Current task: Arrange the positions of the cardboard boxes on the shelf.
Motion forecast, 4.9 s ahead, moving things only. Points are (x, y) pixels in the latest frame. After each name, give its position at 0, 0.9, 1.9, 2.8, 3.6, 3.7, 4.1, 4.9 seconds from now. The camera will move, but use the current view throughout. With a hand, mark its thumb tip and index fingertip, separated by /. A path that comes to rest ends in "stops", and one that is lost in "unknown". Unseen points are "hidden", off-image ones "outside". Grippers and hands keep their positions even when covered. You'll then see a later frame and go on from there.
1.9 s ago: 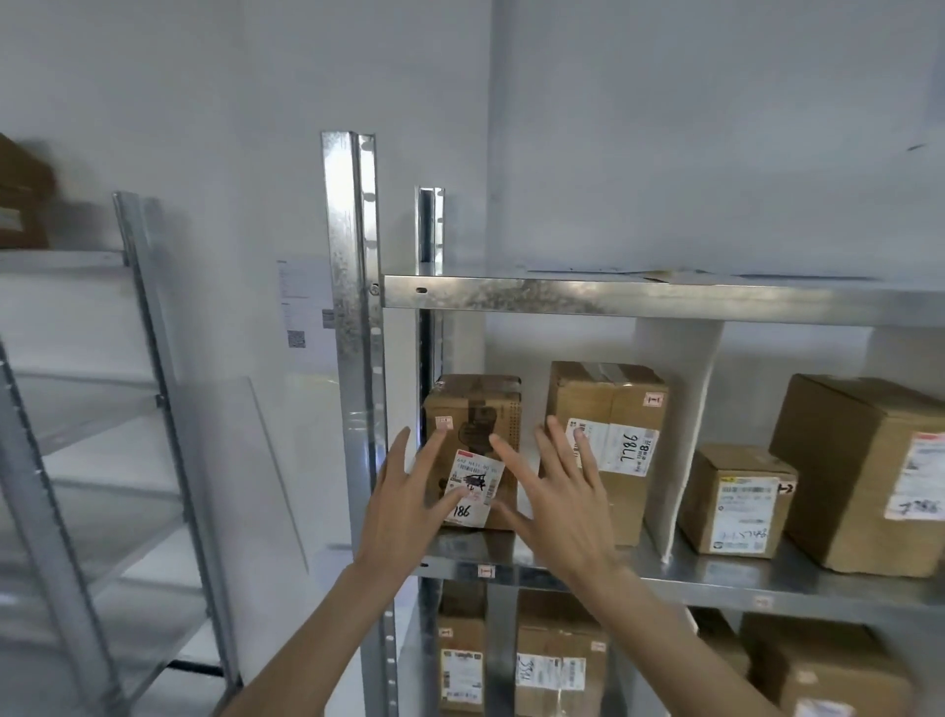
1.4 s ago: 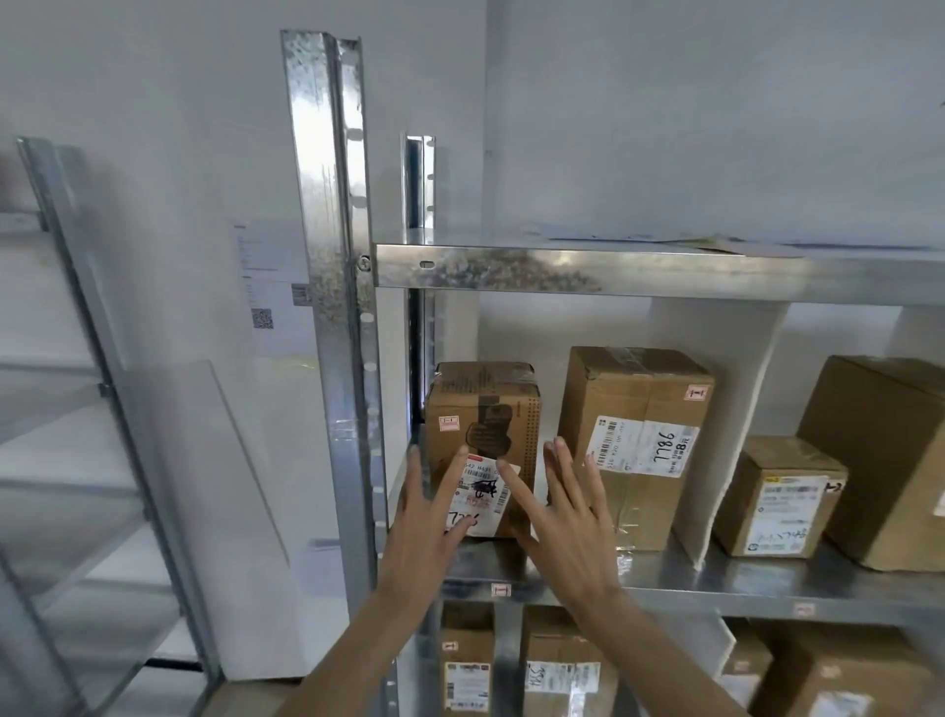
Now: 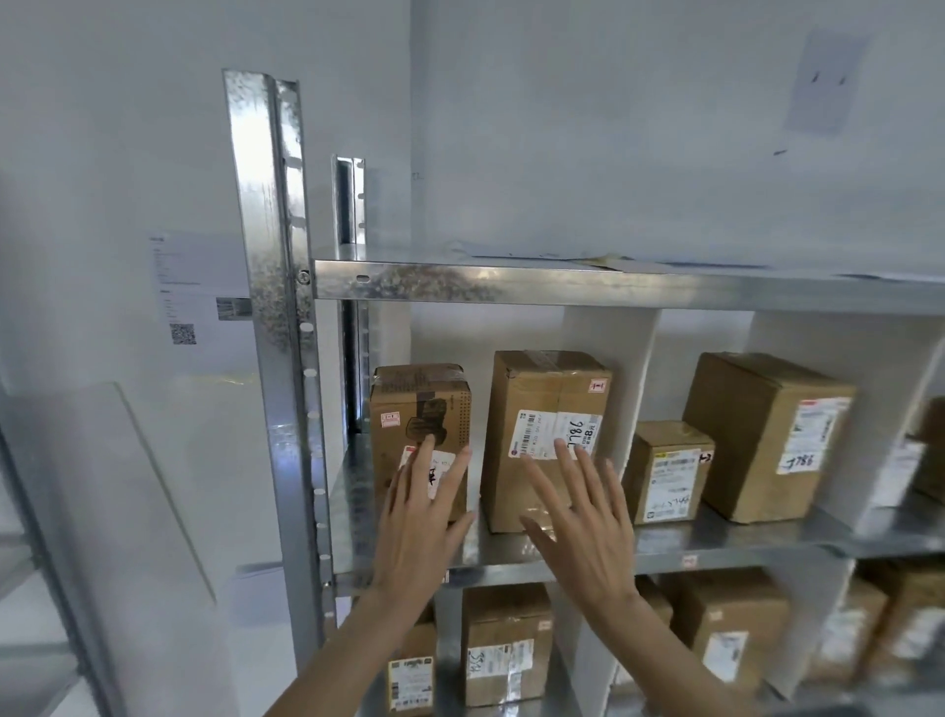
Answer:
left hand: (480, 523)/(460, 446) (545, 540)/(523, 452) (531, 529)/(515, 455) (426, 708)/(415, 647) outside/(405, 662) outside/(405, 659) (408, 709)/(402, 652) outside/(463, 664)
right hand: (524, 529)/(534, 451) (573, 535)/(584, 454) (574, 533)/(579, 461) (475, 716)/(464, 654) (440, 700)/(425, 658) (440, 696)/(424, 657) (440, 684)/(422, 650) (521, 703)/(523, 652)

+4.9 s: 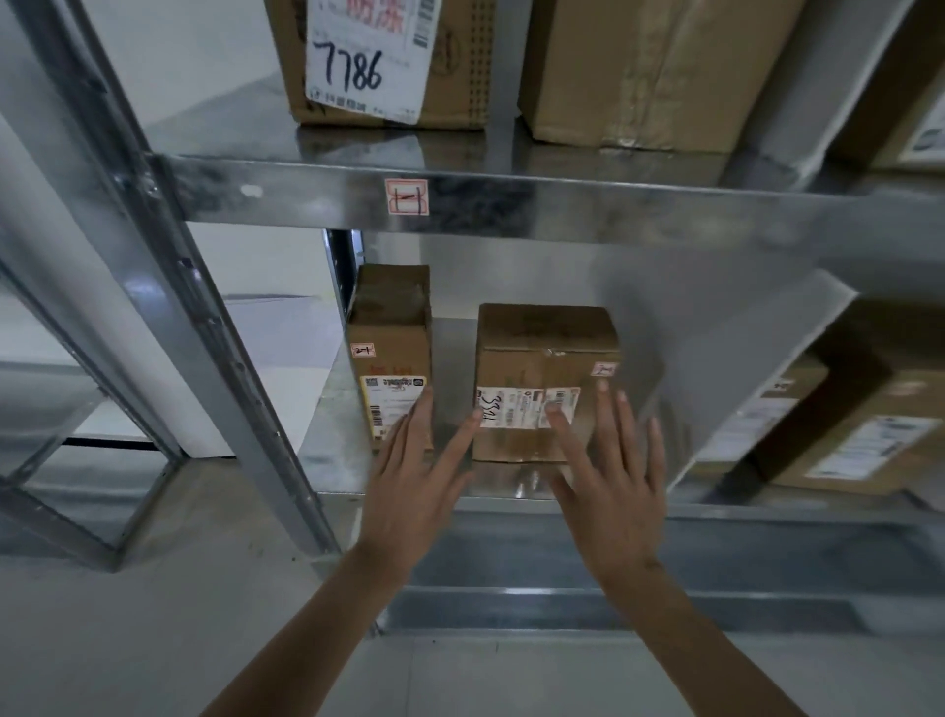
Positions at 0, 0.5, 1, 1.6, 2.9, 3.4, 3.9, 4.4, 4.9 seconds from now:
left hand: (470, 478)/(467, 401) (503, 465)/(515, 390) (505, 439)/(518, 385) (546, 439)/(534, 369) outside (943, 148)/outside outside outside outside
right hand: (550, 462)/(564, 396) (575, 463)/(573, 390) (574, 442)/(569, 387) (614, 450)/(642, 378) outside outside outside outside outside

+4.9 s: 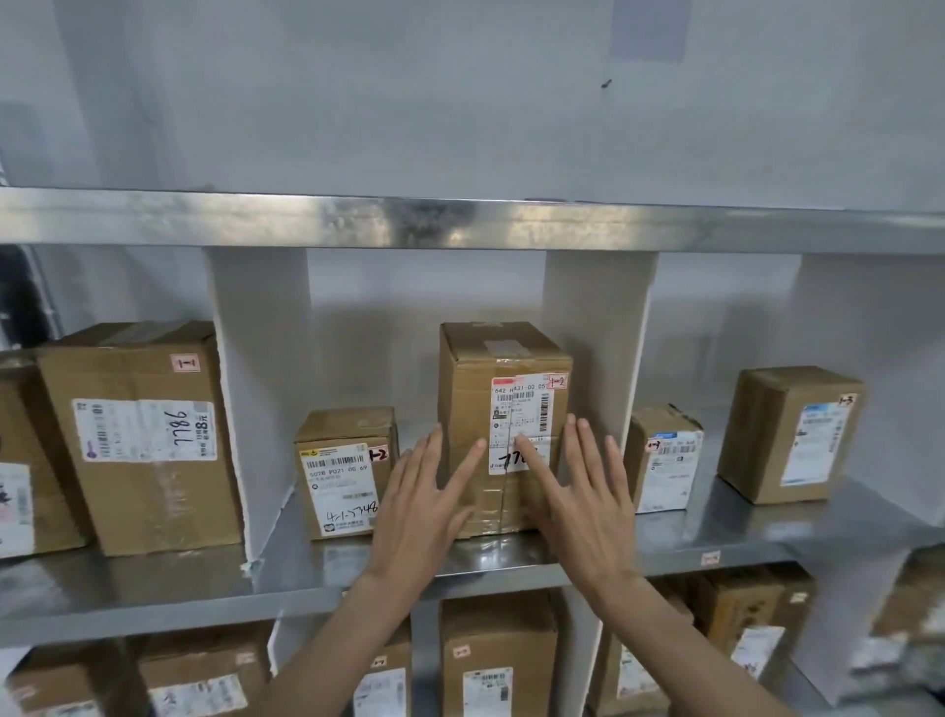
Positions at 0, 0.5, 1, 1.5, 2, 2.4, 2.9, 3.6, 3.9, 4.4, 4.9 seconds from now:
left hand: (475, 517)/(473, 437) (466, 511)/(466, 435) (455, 586)/(448, 507) outside/(442, 659) outside/(478, 679) outside/(478, 658) outside/(487, 663) outside/(382, 708) outside/(370, 694) outside/(368, 680) (370, 711)/(367, 670)
right hand: (533, 520)/(533, 429) (534, 511)/(533, 427) (531, 581)/(538, 502) outside/(533, 657) outside/(523, 659) (561, 705)/(508, 644) (565, 696)/(510, 638) outside/(420, 691) outside/(401, 680) outside/(395, 666) outside/(396, 656)

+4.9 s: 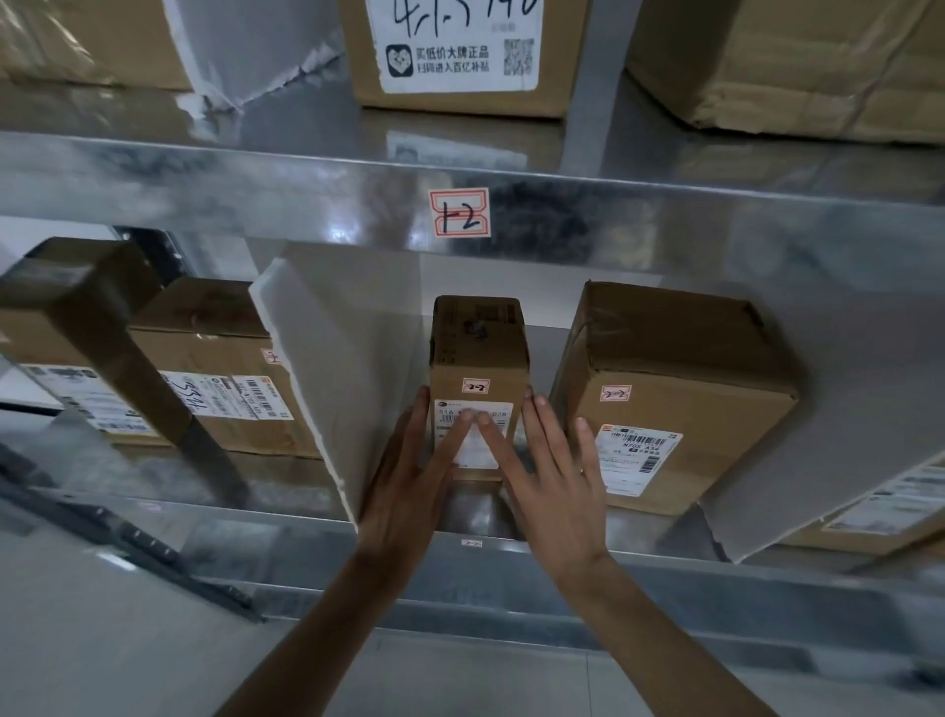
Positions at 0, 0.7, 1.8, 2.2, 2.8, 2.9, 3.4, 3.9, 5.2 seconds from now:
left hand: (452, 460)/(452, 412) (541, 532)/(523, 440) unknown
right hand: (521, 493)/(495, 404) (628, 536)/(629, 465) unknown

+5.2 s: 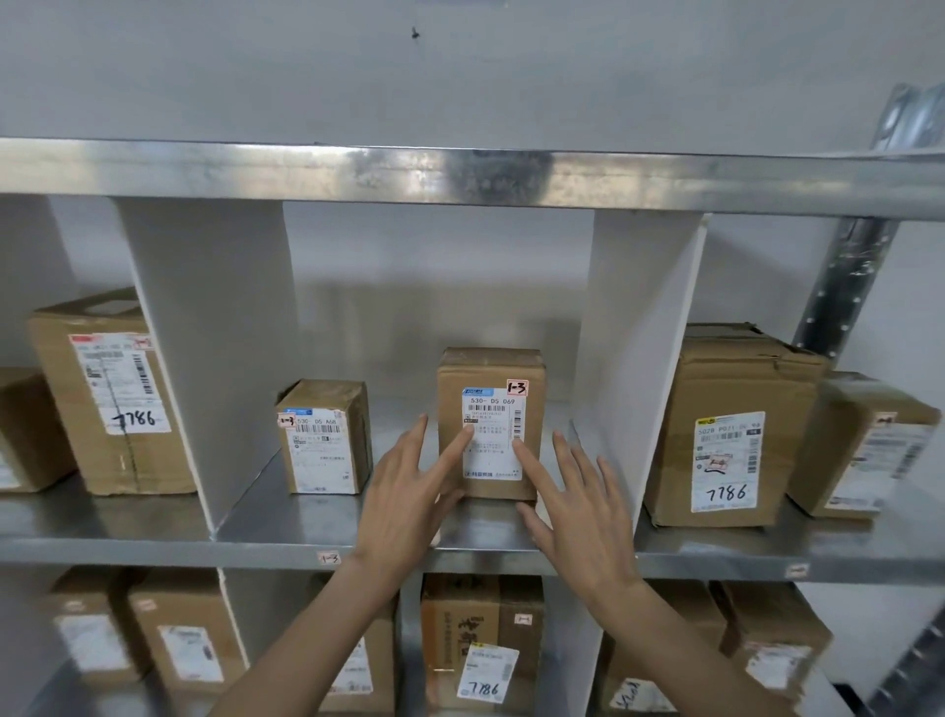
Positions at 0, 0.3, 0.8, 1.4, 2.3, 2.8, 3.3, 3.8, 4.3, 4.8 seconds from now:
left hand: (457, 496)/(460, 422) (448, 526)/(443, 453) (402, 696)/(393, 609) outside/(457, 650) (455, 688)/(466, 618) outside/(435, 660) outside/(323, 674) (328, 716)/(322, 648) (330, 693)/(339, 632) (328, 693)/(332, 634)
right hand: (517, 506)/(526, 437) (521, 541)/(535, 470) (470, 706)/(489, 613) outside/(499, 655) (512, 677)/(512, 626) outside/(485, 676) outside/(375, 678) (364, 704)/(360, 655) (379, 672)/(369, 640) (382, 678)/(372, 642)

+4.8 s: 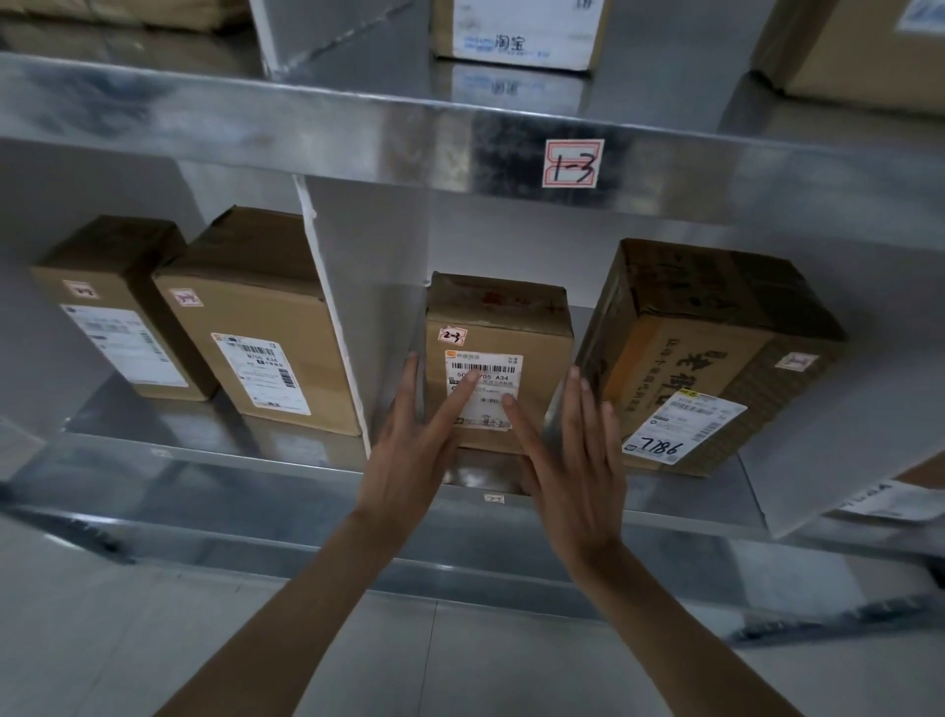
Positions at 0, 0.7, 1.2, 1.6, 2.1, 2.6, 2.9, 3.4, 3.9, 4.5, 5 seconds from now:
left hand: (457, 443)/(467, 373) (902, 468)/(847, 310) unknown
right hand: (527, 436)/(525, 390) outside unknown

